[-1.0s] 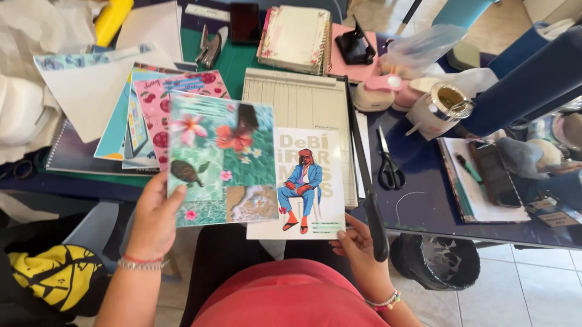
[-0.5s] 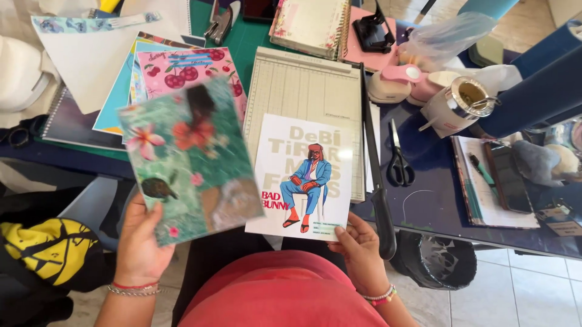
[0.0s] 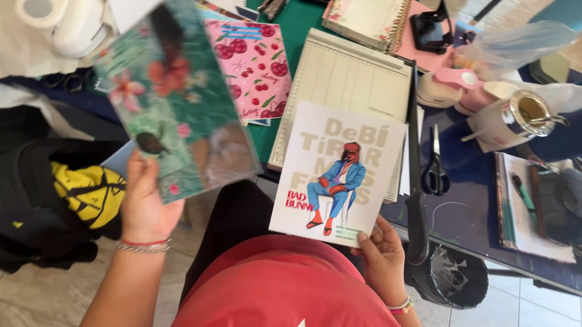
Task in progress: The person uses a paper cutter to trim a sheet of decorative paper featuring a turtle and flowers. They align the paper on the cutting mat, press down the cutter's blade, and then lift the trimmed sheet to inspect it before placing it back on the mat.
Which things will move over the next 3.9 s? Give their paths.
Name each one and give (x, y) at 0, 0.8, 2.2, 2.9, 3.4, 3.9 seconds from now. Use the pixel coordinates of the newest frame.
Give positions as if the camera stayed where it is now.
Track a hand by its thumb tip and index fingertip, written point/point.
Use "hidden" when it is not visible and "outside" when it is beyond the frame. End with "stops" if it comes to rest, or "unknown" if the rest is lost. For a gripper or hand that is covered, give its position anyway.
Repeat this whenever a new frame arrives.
turtle and flowers decorative sheet: (176, 104) (344, 135) (373, 105) (387, 90) (355, 67) (242, 59)
white Bad Bunny print: (336, 174) (369, 141) hidden hidden hidden hidden
left hand: (153, 159)/(151, 141) (278, 168)/(283, 146) (340, 115)/(322, 99) (346, 111)/(321, 88) (307, 95)/(294, 82) (200, 50)/(190, 50)
right hand: (362, 237)/(373, 216) (388, 200)/(393, 204) (382, 127)/(394, 111) (382, 118)/(395, 97) (363, 97)/(380, 69) (279, 65)/(288, 46)

